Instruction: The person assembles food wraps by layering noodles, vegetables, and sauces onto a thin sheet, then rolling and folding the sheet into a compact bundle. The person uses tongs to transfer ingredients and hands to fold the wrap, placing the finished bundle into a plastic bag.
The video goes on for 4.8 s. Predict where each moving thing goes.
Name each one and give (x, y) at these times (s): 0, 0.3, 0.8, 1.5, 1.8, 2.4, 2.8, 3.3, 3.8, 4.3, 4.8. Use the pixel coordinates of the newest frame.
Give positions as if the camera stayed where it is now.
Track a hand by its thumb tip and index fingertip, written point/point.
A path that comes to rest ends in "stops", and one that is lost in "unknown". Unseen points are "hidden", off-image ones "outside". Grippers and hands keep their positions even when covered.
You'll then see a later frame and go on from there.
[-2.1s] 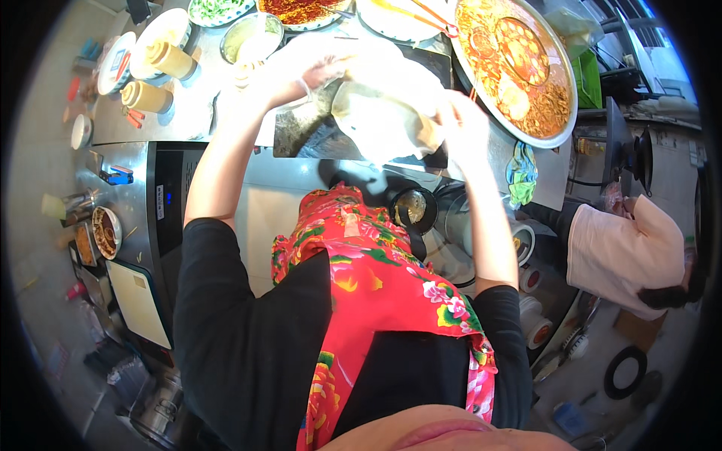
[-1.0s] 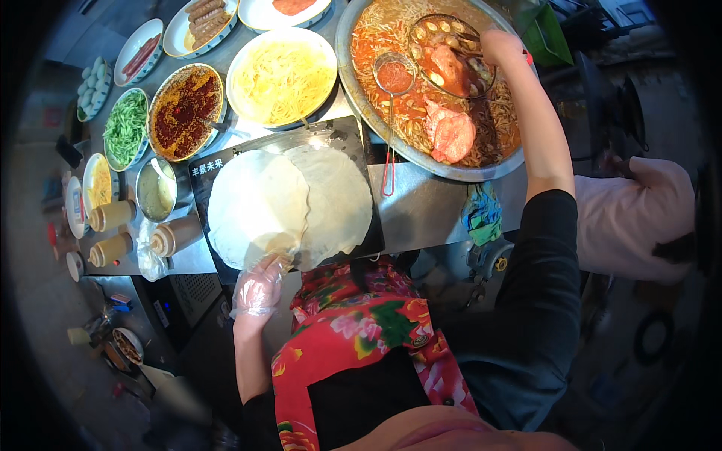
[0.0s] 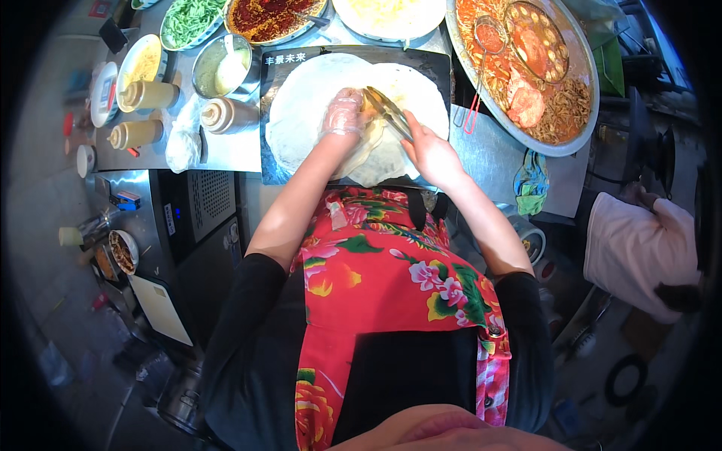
red-handled metal tongs: (390, 114) (383, 106) (381, 110) (370, 121) (373, 128) (422, 102) (559, 146) (553, 141) (429, 144) (410, 116) (407, 127)
sauce-coated meat slice: (526, 104) (526, 104) (526, 104) (526, 104) (526, 104) (526, 104) (529, 102) (524, 88) (385, 109) (369, 88) (369, 107)
left hand: (370, 114)/(363, 96) (366, 109)/(355, 93) (357, 121)/(353, 107) (353, 120)/(352, 115) (354, 139)/(348, 135) (348, 110)/(347, 96) (464, 115)/(476, 97) (532, 89)/(536, 83) (336, 111)/(337, 103) (361, 109)/(366, 102) (364, 98)/(370, 95)
right hand: (405, 146)/(409, 113) (395, 131)/(400, 100) (395, 132)/(394, 101) (387, 151)/(387, 119) (392, 154)/(392, 124) (442, 131)/(451, 104) (557, 160)/(567, 139) (547, 170)/(557, 146) (448, 179)/(445, 143) (422, 146)/(424, 121) (416, 160)/(419, 129)

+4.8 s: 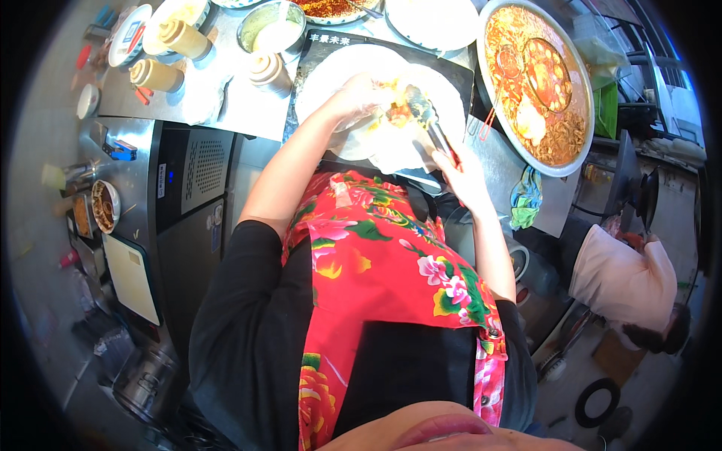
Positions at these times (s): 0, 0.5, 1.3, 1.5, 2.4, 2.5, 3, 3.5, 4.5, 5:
red-handled metal tongs: (431, 126) (423, 132) (429, 135) (427, 134) (440, 135) (446, 128) (426, 128) (431, 125) (536, 104) (542, 89)
sauce-coated meat slice: (397, 104) (388, 109) (388, 114) (387, 115) (386, 112) (389, 111) (393, 105) (395, 100) (405, 100) (405, 100)
red-handled wire strainer: (505, 78) (505, 78) (505, 78) (505, 78) (505, 78) (505, 78) (505, 78) (505, 78) (505, 78) (504, 63)
left hand: (397, 93)/(402, 92) (381, 97)/(380, 95) (382, 101)/(386, 99) (393, 106)/(397, 102) (379, 97)/(376, 95) (377, 99)/(372, 96) (391, 114)/(388, 109) (392, 94)/(397, 89) (461, 142)/(452, 134) (470, 99)/(460, 105)
right hand: (434, 158)/(440, 131) (425, 158)/(430, 139) (436, 166)/(437, 142) (440, 166)/(439, 141) (447, 163)/(448, 141) (454, 154)/(454, 126) (443, 151)/(445, 130) (435, 149)/(441, 144) (550, 119)/(549, 110) (560, 105)/(553, 94)

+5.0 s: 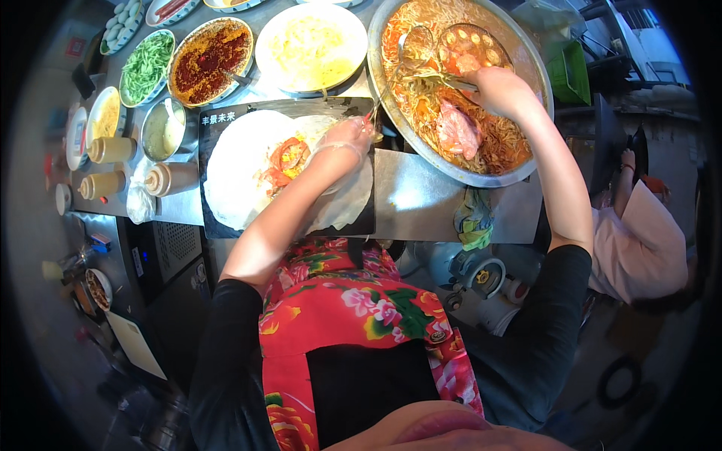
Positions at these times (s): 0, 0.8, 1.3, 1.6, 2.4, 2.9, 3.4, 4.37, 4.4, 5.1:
red-handled metal tongs: (451, 81) (456, 84) (445, 91) (445, 69) (468, 68) (444, 84) (445, 77) (522, 64) (529, 65) (332, 149)
red-handled wire strainer: (404, 65) (394, 78) (387, 79) (393, 82) (397, 85) (411, 79) (410, 92) (382, 91) (381, 91) (251, 178)
bunch of braised noodles: (420, 77) (414, 75) (399, 64) (406, 74) (411, 65) (415, 55) (412, 74) (481, 25) (484, 23) (271, 169)
left hand: (371, 124)/(363, 133) (365, 137)/(358, 144) (368, 141)/(370, 152) (375, 145)/(374, 157) (377, 152)/(374, 165) (382, 165)/(380, 167) (371, 149)/(367, 163) (399, 135)/(389, 146) (397, 140)/(382, 149) (272, 187)/(281, 187)
right hand: (476, 93)/(467, 82) (471, 100)/(459, 80) (464, 107)/(450, 89) (479, 79)/(464, 58) (482, 85)/(472, 56) (447, 104)/(453, 72) (476, 99)/(469, 68) (527, 89)/(527, 50) (536, 92)/(537, 51) (358, 168)/(344, 136)

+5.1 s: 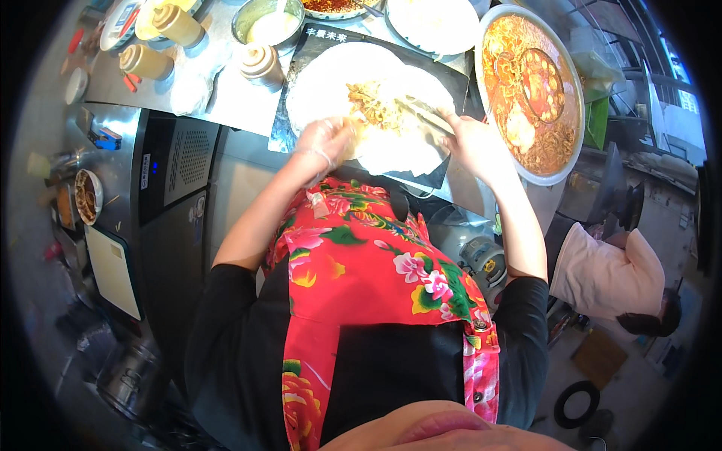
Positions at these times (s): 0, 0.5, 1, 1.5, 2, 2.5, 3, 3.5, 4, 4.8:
red-handled metal tongs: (426, 115) (464, 37) (456, 18) (424, 103) (456, 122) (467, 100) outside outside (431, 118) (451, 32)
bunch of yellow vegetable shreds: hidden (445, 36) (438, 10) (401, 88) (415, 44) (397, 73) (367, 98) (367, 98) hidden hidden
bunch of cucumber shreds: hidden hidden hidden hidden hidden hidden outside outside (382, 105) (377, 110)
brown sauce squeeze bottle: (263, 67) (263, 67) (263, 67) (263, 67) (263, 67) (263, 67) (263, 67) (263, 67) (263, 67) (277, 108)
left hand: (353, 129)/(360, 133) (365, 99)/(369, 88) (332, 132)/(335, 120) (334, 99)/(338, 90) (429, 61)/(424, 54) (399, 88)/(397, 68) (259, 173)/(261, 158) (242, 143)/(252, 136) (293, 141)/(300, 135) (269, 105)/(282, 96)
right hand: (445, 141)/(441, 109) (474, 49)/(476, 33) (461, 30)/(465, 18) (432, 131)/(432, 103) (474, 158)/(472, 118) (465, 125)/(471, 95) outside outside (442, 150)/(452, 118) (317, 102)/(294, 106)

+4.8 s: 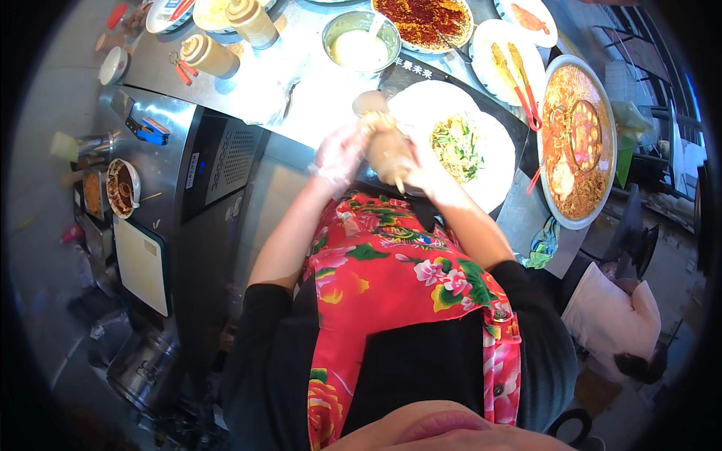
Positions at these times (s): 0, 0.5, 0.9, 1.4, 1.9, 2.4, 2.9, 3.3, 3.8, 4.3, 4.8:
brown sauce squeeze bottle: (384, 141) (526, 108) (529, 89) (360, 120) (358, 103) stops
white soup spoon: (367, 41) (367, 41) (367, 41) (367, 41) (369, 44) (375, 57) (471, 128) (473, 134) (451, 83) (366, 45) (366, 45)
metal chili spoon: (453, 47) (453, 47) (453, 47) (453, 47) (453, 47) (453, 47) (453, 47) (453, 47) (453, 47) (440, 33) (424, 18)
left hand: (366, 130)/(375, 122) (383, 128)/(395, 118) (378, 133)/(384, 125) (308, 93)/(320, 85) (311, 96)/(323, 89) (290, 119)/(302, 113) (278, 95)/(292, 87) (302, 84)/(312, 77) (274, 100)/(291, 93) (252, 140)/(267, 133) (272, 124)/(289, 120)
right hand: (403, 131)/(377, 128) (494, 108)/(519, 84) (499, 80)/(530, 71) (366, 103)/(350, 108) (377, 39)/(381, 39) (402, 60)/(413, 77) (475, 142)/(472, 145) (479, 144)/(474, 151) (460, 106)/(462, 88) (442, 40)/(452, 25) (449, 37)/(442, 31)

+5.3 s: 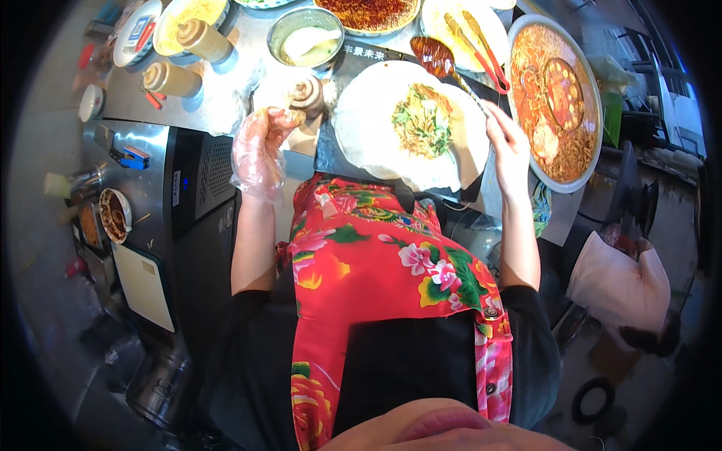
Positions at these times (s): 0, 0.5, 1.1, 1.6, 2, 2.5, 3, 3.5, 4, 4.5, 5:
thin round wrap sheet: (379, 115) (379, 115) (379, 115) (379, 115) (379, 115) (379, 115) (379, 115) (379, 115) (367, 117) (380, 108) (394, 103)
thin round wrap sheet: (451, 147) (451, 147) (451, 147) (451, 147) (451, 147) (451, 147) (451, 147) (451, 147) (448, 148) (445, 123) (455, 124)
red-handled metal tongs: (478, 52) (478, 52) (470, 61) (456, 128) (450, 127) (424, 151) (462, 161) (452, 156) (489, 62) stops
bunch of cucumber shreds: (422, 122) (422, 122) (422, 122) (428, 141) (422, 147) (418, 149) (416, 143) (418, 141) (410, 146) hidden hidden
metal chili spoon: (444, 68) (413, 14) (397, 29) (397, 29) (397, 29) hidden hidden hidden hidden hidden hidden
left hand: (256, 117)/(274, 110) (268, 119)/(285, 113) (331, 145)/(340, 138) (399, 130)/(399, 120) (392, 170)/(398, 159) (367, 103)/(369, 94) (403, 102)/(406, 92) (384, 139)/(382, 135) (396, 192)/(394, 191) (384, 134)/(381, 126) (416, 150)/(424, 129)
right hand: (487, 118)/(484, 102) (446, 52)/(435, 42) (471, 82)/(478, 59) (460, 159)/(464, 132) (451, 145)/(458, 115) (450, 176)/(449, 142) (454, 182)/(470, 161) (474, 185)/(470, 148) (424, 132)/(428, 126) (426, 128)/(431, 125) (460, 133)/(462, 122)

